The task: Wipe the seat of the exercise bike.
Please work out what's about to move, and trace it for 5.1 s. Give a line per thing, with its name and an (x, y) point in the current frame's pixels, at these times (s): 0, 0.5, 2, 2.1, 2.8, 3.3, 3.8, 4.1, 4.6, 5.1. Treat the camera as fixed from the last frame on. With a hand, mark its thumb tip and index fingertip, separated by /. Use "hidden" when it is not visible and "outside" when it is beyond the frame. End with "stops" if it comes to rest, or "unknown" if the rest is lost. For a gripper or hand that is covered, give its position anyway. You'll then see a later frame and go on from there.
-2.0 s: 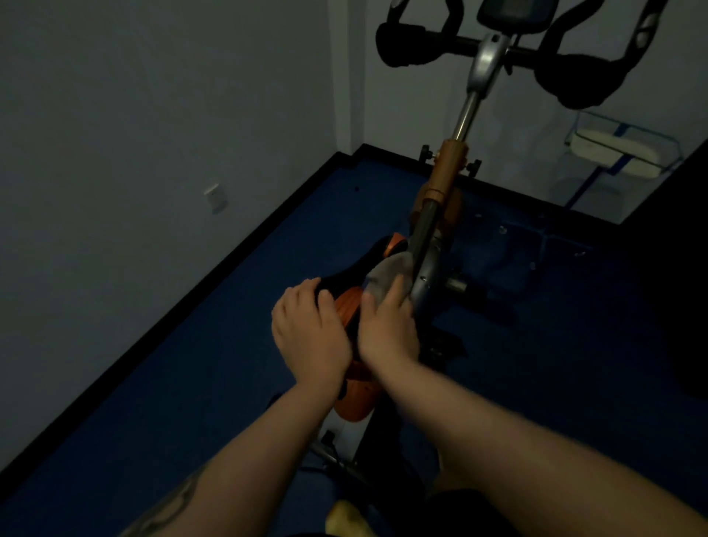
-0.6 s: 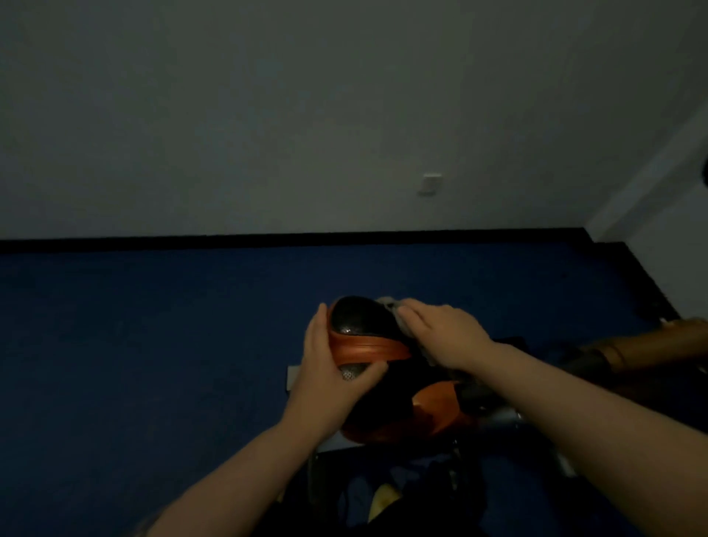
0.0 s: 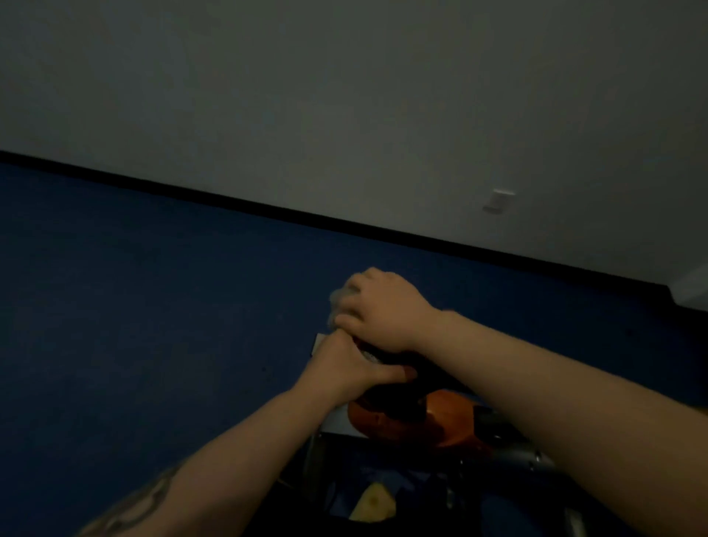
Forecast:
grey cleaning cloth: (342, 302) (341, 300) (422, 282) (440, 306) (477, 334) (492, 347) (468, 348) (461, 343) (412, 347) (456, 373)
left hand: (417, 376)/(379, 323) (412, 375)/(380, 335) (415, 281)/(412, 284) (423, 293)/(420, 297) (426, 321)/(444, 311) (413, 308)/(439, 306) (387, 298)/(428, 298) (383, 298)/(427, 302) (379, 303)/(426, 306) (383, 312)/(428, 307)
right hand: (332, 308)/(335, 307) (346, 302)/(346, 310) (409, 293)/(415, 286) (448, 320)/(450, 317) (445, 339)/(496, 331) (458, 338)/(520, 359) (431, 329)/(492, 365) (428, 325)/(485, 356) (376, 330)/(437, 358) (435, 348)/(469, 397)

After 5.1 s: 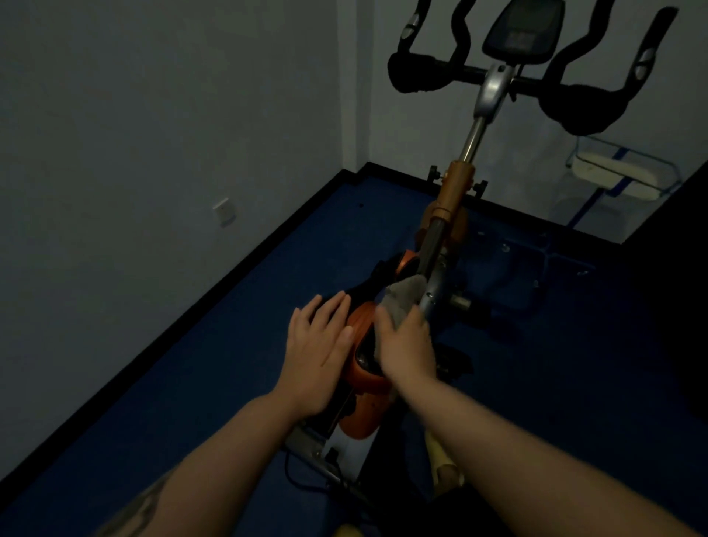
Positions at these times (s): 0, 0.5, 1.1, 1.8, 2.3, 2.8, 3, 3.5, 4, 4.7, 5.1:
grey cleaning cloth: (400, 300) (399, 295) (338, 324) (323, 336) (313, 371) (328, 371) (349, 399) (323, 354) (333, 383) (320, 373) (302, 312)
left hand: (347, 326)/(348, 292) (347, 324)/(349, 291) (286, 314)/(306, 299) (377, 361)/(287, 351) (397, 347)/(354, 345) (400, 339)/(371, 350) (398, 344)/(374, 350) (403, 338)/(380, 347) (400, 338)/(382, 350) (400, 339)/(375, 348) (403, 339)/(321, 355)
right hand: (380, 304)/(416, 302) (382, 299)/(409, 277) (340, 382)/(306, 337) (312, 347)/(289, 334) (317, 387)/(307, 380) (326, 384)/(324, 387) (372, 402)/(369, 402) (303, 377)/(307, 376) (357, 393)/(353, 389) (328, 380)/(323, 380) (292, 304)/(290, 316)

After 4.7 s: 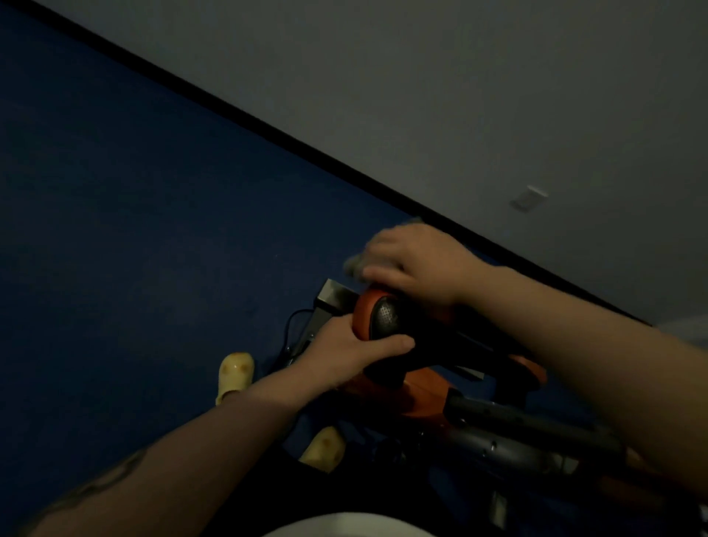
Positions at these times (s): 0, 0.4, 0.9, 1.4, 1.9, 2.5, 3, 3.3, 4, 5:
grey cleaning cloth: (367, 265) (428, 245) (442, 241) (515, 332) (547, 369) (460, 340) (484, 351) (471, 348) (449, 343) (503, 364)
left hand: (416, 347)/(403, 326) (416, 347)/(386, 269) (409, 254)/(428, 239) (473, 276)/(458, 284) (473, 276)/(452, 286) (453, 267)/(466, 277) (448, 261)/(467, 276) (437, 272)/(460, 277) (432, 277)/(460, 275) (445, 273)/(461, 273)
right hand: (360, 267)/(363, 274) (433, 228)/(422, 236) (439, 246)/(440, 237) (481, 311)/(486, 317) (546, 349)/(584, 398) (439, 316)/(490, 364) (466, 320)/(510, 383) (455, 316)/(500, 380) (449, 320)/(488, 379) (516, 343)/(540, 406)

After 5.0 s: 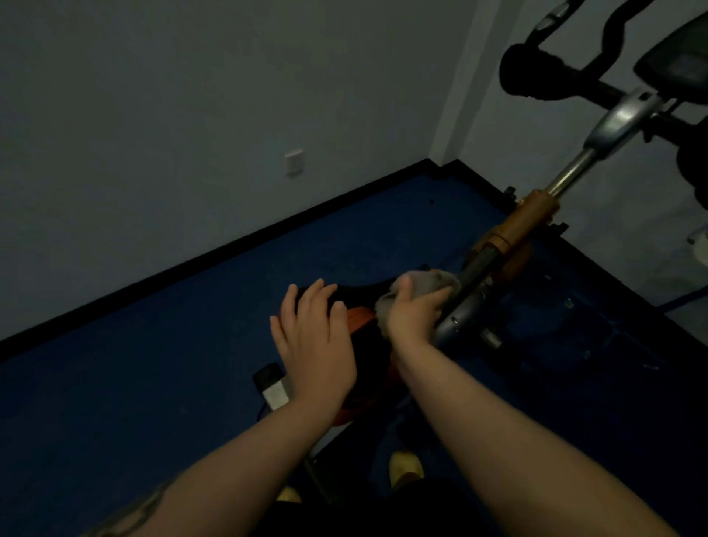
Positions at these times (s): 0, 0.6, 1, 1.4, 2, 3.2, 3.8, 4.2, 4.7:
grey cleaning cloth: (414, 292) (347, 312) (323, 319) (309, 322) (341, 299) (272, 324) (356, 296) (335, 298) (368, 283)
left hand: (331, 299)/(336, 282) (280, 321)/(272, 303) (266, 351)/(278, 326) (266, 358)/(289, 335) (276, 350)/(285, 333) (370, 357)/(343, 339) (371, 351)/(289, 303) (295, 270)/(305, 287) (310, 271)/(325, 284)
right hand: (406, 275)/(452, 287) (351, 333)/(323, 294) (323, 359)/(295, 314) (303, 341)/(280, 293) (345, 293)/(336, 279) (257, 326)/(255, 322) (344, 281)/(337, 272) (333, 287)/(338, 282) (354, 283)/(365, 278)

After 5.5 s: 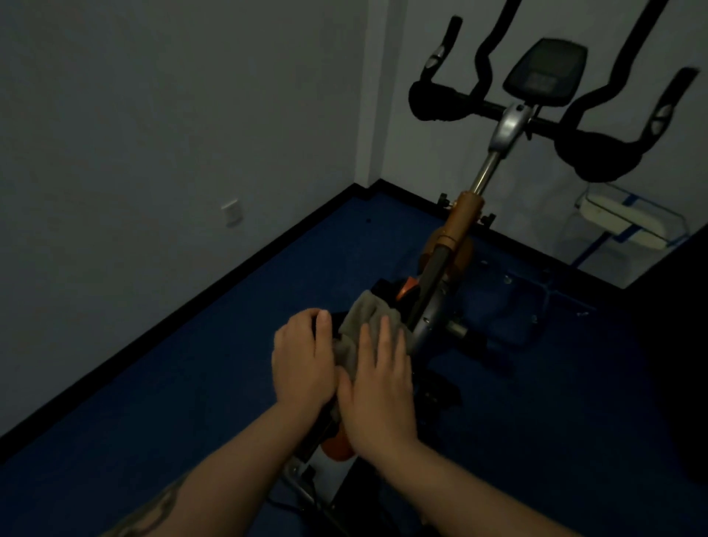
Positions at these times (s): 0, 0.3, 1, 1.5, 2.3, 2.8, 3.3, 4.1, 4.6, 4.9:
grey cleaning cloth: (368, 326) (372, 346) (377, 352) (391, 309) (372, 308) (309, 336) (294, 374) (293, 378) (292, 356) (345, 324)
left hand: (320, 312)/(329, 314) (319, 315)/(327, 312) (320, 313)/(324, 311) (330, 298)/(327, 311) (305, 321)/(302, 319) (360, 344)/(289, 338) (398, 369)/(329, 368) (395, 374)/(328, 367) (399, 360)/(285, 365) (392, 365)/(283, 362)
right hand: (341, 362)/(371, 317) (341, 377)/(392, 335) (367, 352)/(410, 320) (390, 292)/(427, 296) (364, 285)/(371, 294) (297, 312)/(293, 314) (292, 386)/(276, 367) (299, 388)/(283, 376) (282, 356)/(274, 350) (341, 316)/(326, 306)

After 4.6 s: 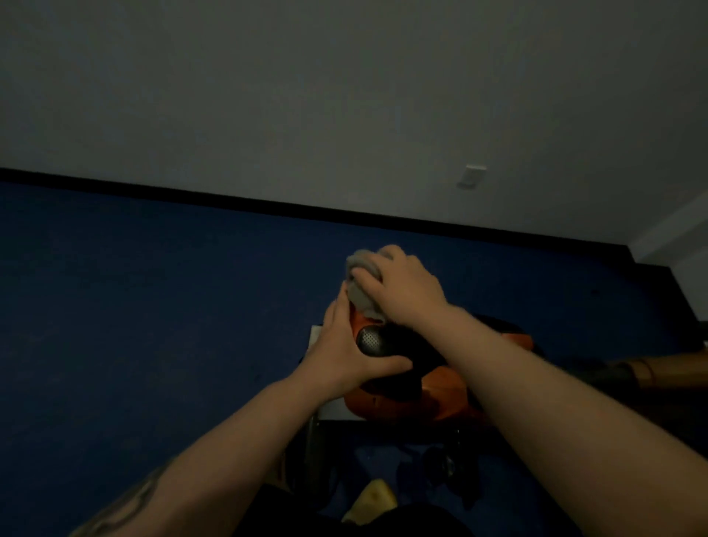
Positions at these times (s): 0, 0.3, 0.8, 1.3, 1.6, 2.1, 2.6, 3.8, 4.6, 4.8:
grey cleaning cloth: (364, 278) (423, 302) (496, 314) (502, 324) (496, 337) (427, 335) (419, 328) (457, 348) (432, 327) (437, 334)
left hand: (418, 363)/(353, 276) (413, 364)/(354, 272) (435, 300)/(440, 282) (428, 291)/(435, 292) (426, 270)/(409, 288) (423, 263)/(424, 280) (418, 262)/(419, 282) (427, 277)/(438, 288) stops
right hand: (355, 266)/(360, 263) (425, 290)/(428, 277) (498, 306)/(502, 315) (472, 320)/(524, 321) (471, 313)/(531, 350) (395, 321)/(459, 342) (418, 311)/(478, 334) (460, 336)/(468, 367) (419, 317)/(466, 347) (440, 327)/(485, 361)

